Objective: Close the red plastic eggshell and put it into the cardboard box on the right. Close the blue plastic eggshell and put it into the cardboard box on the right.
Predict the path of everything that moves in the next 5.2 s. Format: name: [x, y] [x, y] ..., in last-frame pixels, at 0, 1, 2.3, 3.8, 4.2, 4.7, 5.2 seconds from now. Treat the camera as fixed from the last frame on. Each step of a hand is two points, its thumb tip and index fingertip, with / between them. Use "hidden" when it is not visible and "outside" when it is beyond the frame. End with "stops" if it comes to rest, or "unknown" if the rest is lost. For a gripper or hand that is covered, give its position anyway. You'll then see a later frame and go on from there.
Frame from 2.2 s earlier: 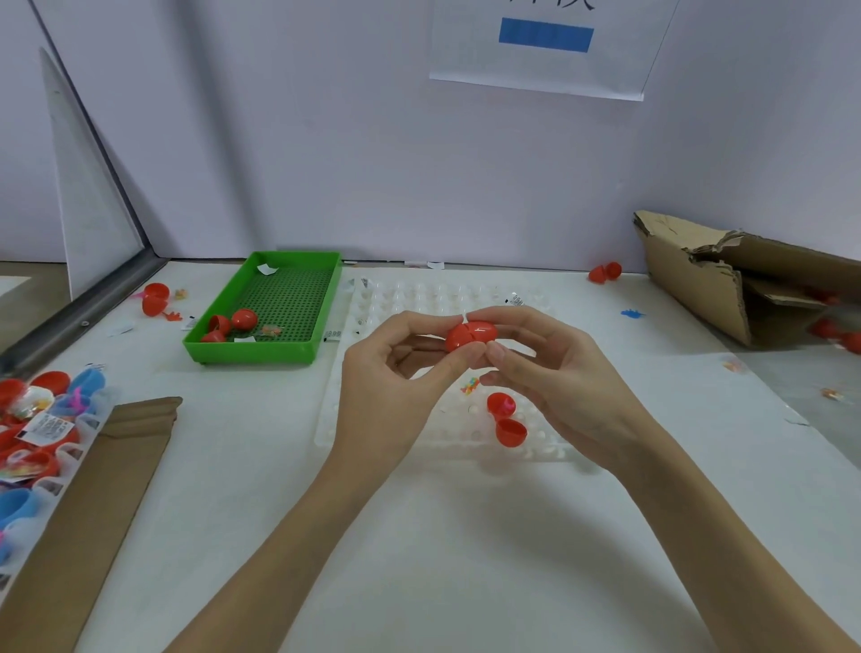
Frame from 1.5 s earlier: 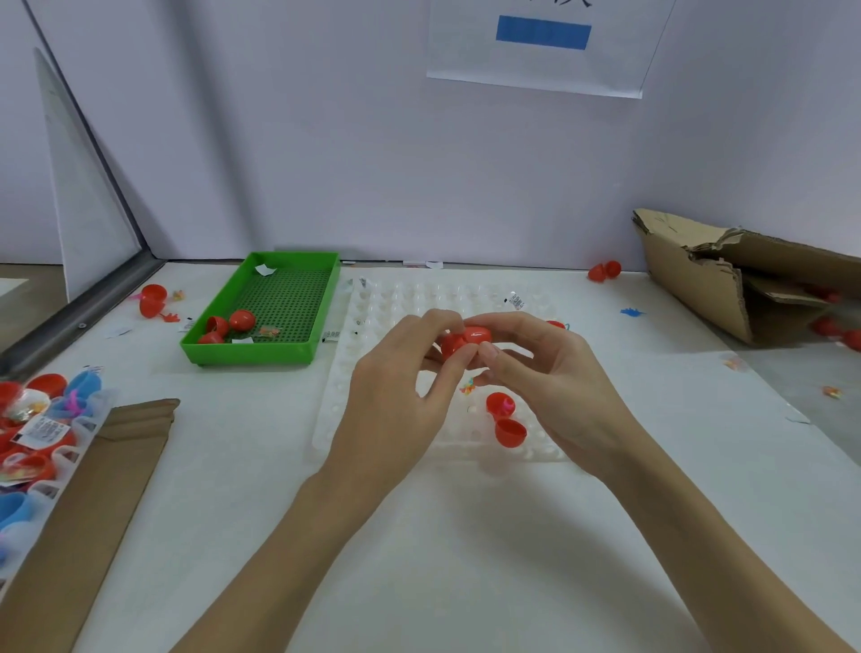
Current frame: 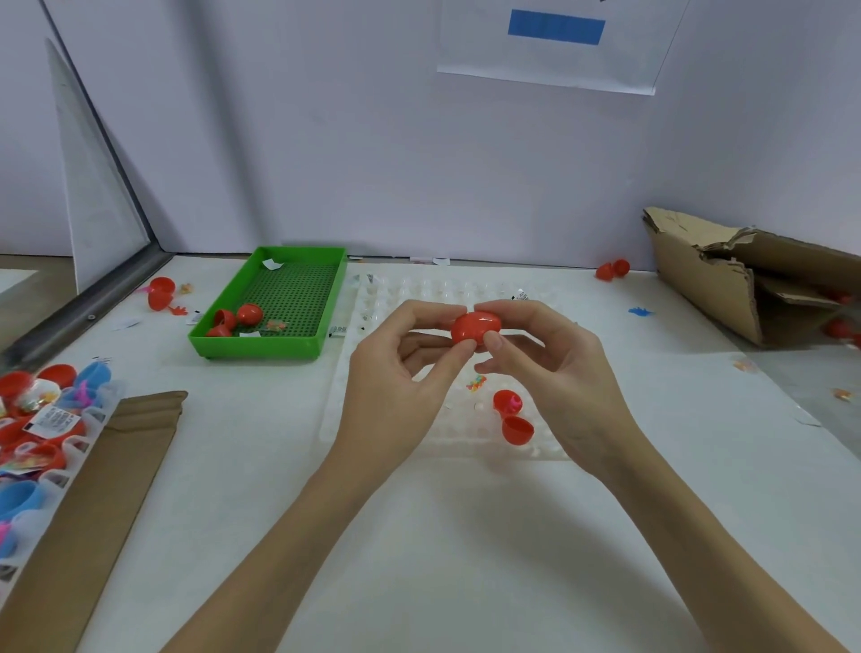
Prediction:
red plastic eggshell: [475, 327] [476, 335] [482, 343] [469, 344] [551, 284] hidden hidden
left hand: [470, 344]/[462, 315] [467, 355]/[465, 326] [462, 363]/[467, 336] [461, 327]/[484, 325] [380, 298]/[405, 288] [425, 314]/[424, 320] [431, 321]/[437, 332]
right hand: [487, 334]/[481, 309] [460, 349]/[467, 313] [461, 354]/[457, 336] [479, 332]/[439, 340] [554, 291]/[509, 292] [627, 308]/[605, 310] [603, 347]/[607, 359]

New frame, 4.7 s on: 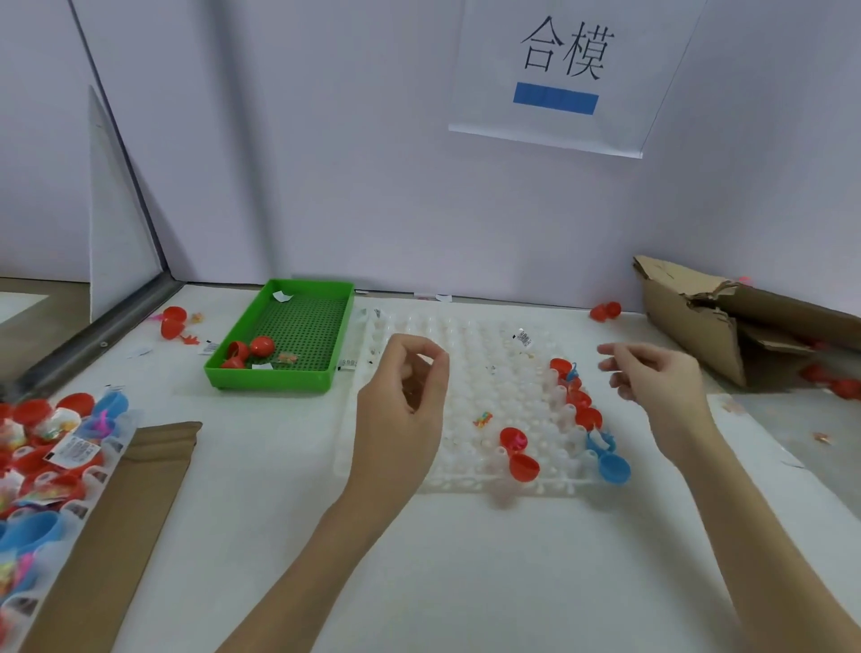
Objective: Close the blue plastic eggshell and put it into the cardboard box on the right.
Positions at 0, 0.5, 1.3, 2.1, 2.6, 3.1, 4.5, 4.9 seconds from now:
blue plastic eggshell: [608, 458] [608, 458] [630, 451] [517, 398] [512, 401] [508, 398] [488, 393] [488, 394]
left hand: [441, 356]/[441, 362] [446, 363]/[452, 373] [471, 394]/[478, 408] [507, 411]/[500, 372] [491, 405]/[499, 384] [484, 406]/[479, 375] [466, 380]/[458, 381] [459, 385]/[458, 375]
right hand: [622, 352]/[602, 352] [601, 388]/[605, 400] [614, 427]/[620, 442] [524, 365]/[508, 392] [516, 372]/[499, 371] [496, 384]/[497, 381] [486, 384]/[482, 367] [491, 384]/[486, 367]

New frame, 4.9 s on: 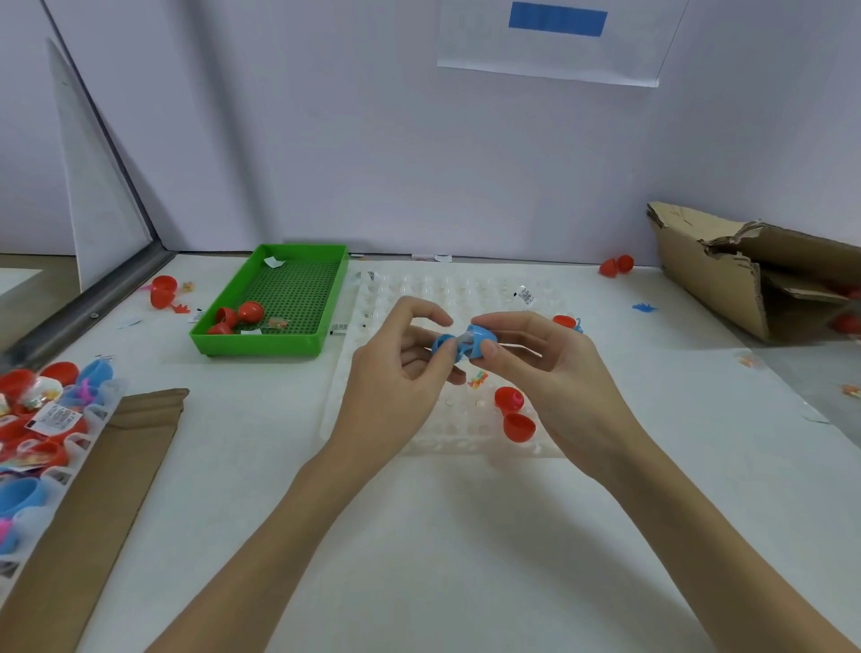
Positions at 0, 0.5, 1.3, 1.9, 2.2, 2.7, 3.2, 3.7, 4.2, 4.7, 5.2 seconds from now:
left hand: [448, 343]/[447, 331] [460, 357]/[461, 334] [452, 349]/[462, 339] [456, 350]/[455, 316] [460, 351]/[459, 313] [459, 352]/[460, 318] [460, 360]/[459, 325] [458, 359]/[455, 331] [467, 371]/[468, 339] [453, 362]/[461, 324] [454, 363]/[462, 337]
right hand: [481, 340]/[476, 321] [476, 347]/[473, 328] [478, 346]/[479, 327] [481, 337]/[476, 313] [483, 333]/[480, 307] [484, 336]/[477, 308] [480, 348]/[469, 318] [461, 345]/[464, 318] [466, 360]/[453, 363] [458, 350]/[454, 330] [457, 353]/[450, 361]

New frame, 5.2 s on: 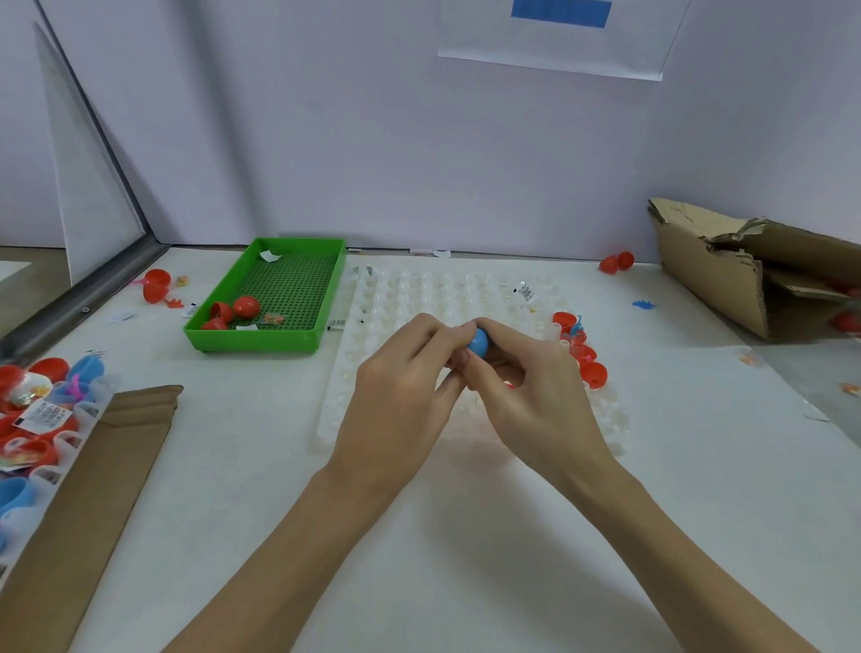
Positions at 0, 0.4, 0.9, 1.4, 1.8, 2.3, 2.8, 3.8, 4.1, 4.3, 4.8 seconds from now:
blue plastic eggshell: [478, 342] [480, 342] [482, 339] [481, 346] [481, 351] [480, 354] [482, 350] [483, 353] [475, 344] [491, 330] [479, 335]
left hand: [455, 360]/[463, 334] [459, 353]/[461, 326] [477, 355]/[490, 308] [482, 364]/[489, 325] [483, 373]/[487, 319] [480, 372]/[484, 339] [484, 373]/[485, 334] [480, 371]/[479, 332] [478, 362]/[479, 319] [449, 352]/[461, 312] [468, 335]/[471, 351]
right hand: [458, 350]/[451, 358] [465, 347]/[452, 353] [490, 311]/[430, 348] [484, 326]/[442, 353] [488, 321]/[435, 346] [479, 334]/[440, 347] [481, 327]/[441, 347] [486, 337]/[451, 352] [478, 333]/[451, 337] [470, 348]/[478, 300] [460, 354]/[471, 313]

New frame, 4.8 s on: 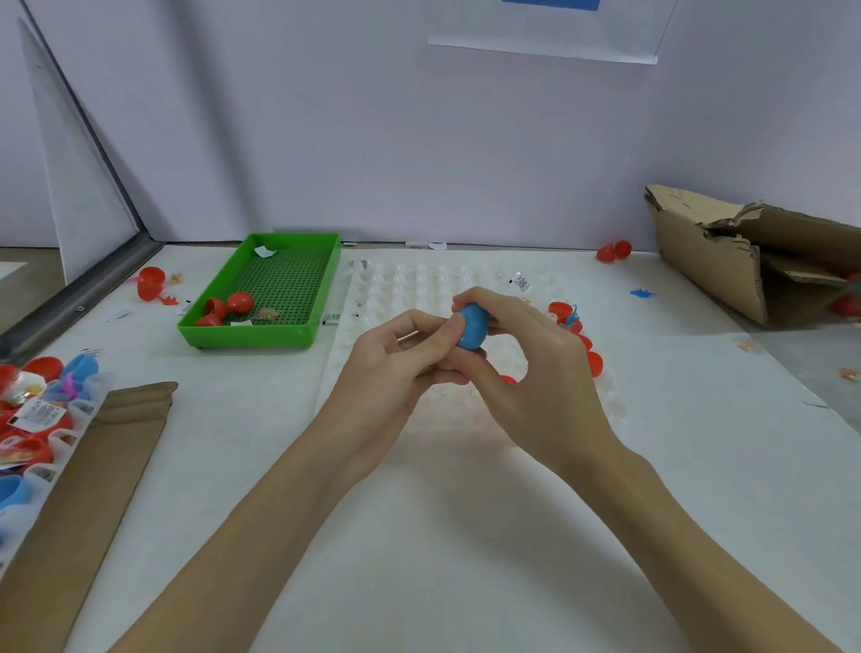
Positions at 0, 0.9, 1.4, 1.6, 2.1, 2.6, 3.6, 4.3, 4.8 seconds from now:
blue plastic eggshell: [471, 326] [470, 327] [469, 330] [464, 329] [459, 320] [568, 255] hidden hidden hidden
left hand: [459, 326]/[463, 342] [459, 324]/[472, 331] [461, 325]/[465, 341] [453, 322]/[472, 332] [443, 316]/[458, 318] [390, 287]/[431, 317] [535, 423]/[508, 399] [530, 415]/[508, 397] [523, 422]/[514, 408]
right hand: [452, 345]/[463, 303] [458, 345]/[463, 298] [459, 347]/[460, 317] [453, 344]/[457, 303] [447, 348]/[464, 288] [570, 248]/[541, 263] [598, 318]/[580, 321] [602, 319]/[597, 324] [601, 329]/[592, 326]

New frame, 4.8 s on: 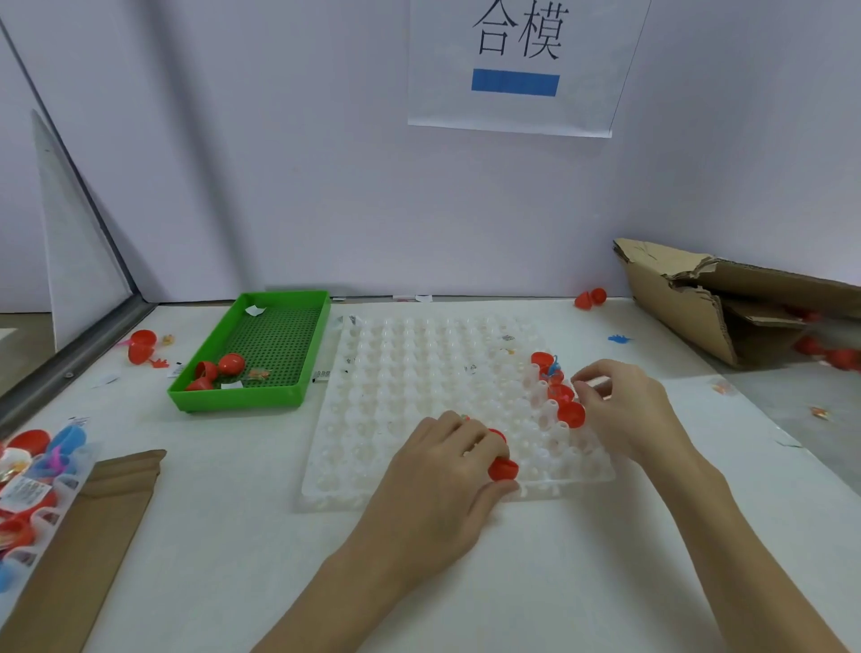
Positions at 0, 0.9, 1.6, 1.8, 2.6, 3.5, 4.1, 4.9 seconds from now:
open red eggshell with pink toy: [500, 458] [440, 410] [430, 404] [387, 380] [258, 328] [310, 334] [339, 335] [340, 336]
open red eggshell: [546, 366] [530, 371] [541, 364] [545, 367] [376, 347] hidden hidden hidden
green plastic tray: [257, 350] [257, 350] [257, 350] [257, 350] [254, 346] [304, 355] [332, 357] [353, 372]
white plastic egg tray: [443, 400] [443, 400] [443, 400] [443, 400] [443, 400] [469, 400] [512, 375] [315, 308]
left hand: [510, 478]/[501, 463] [447, 423]/[455, 411] [454, 419]/[439, 369] [409, 391]/[390, 338] [274, 391]/[230, 373] [313, 389]/[287, 372] [359, 387]/[315, 357] [352, 386]/[309, 389]
right hand: [581, 378]/[573, 376] [544, 368]/[533, 364] [555, 364]/[541, 354] [557, 380]/[548, 371] [393, 352]/[381, 358] [596, 379]/[595, 393] [626, 358]/[624, 343] [437, 321]/[423, 300]

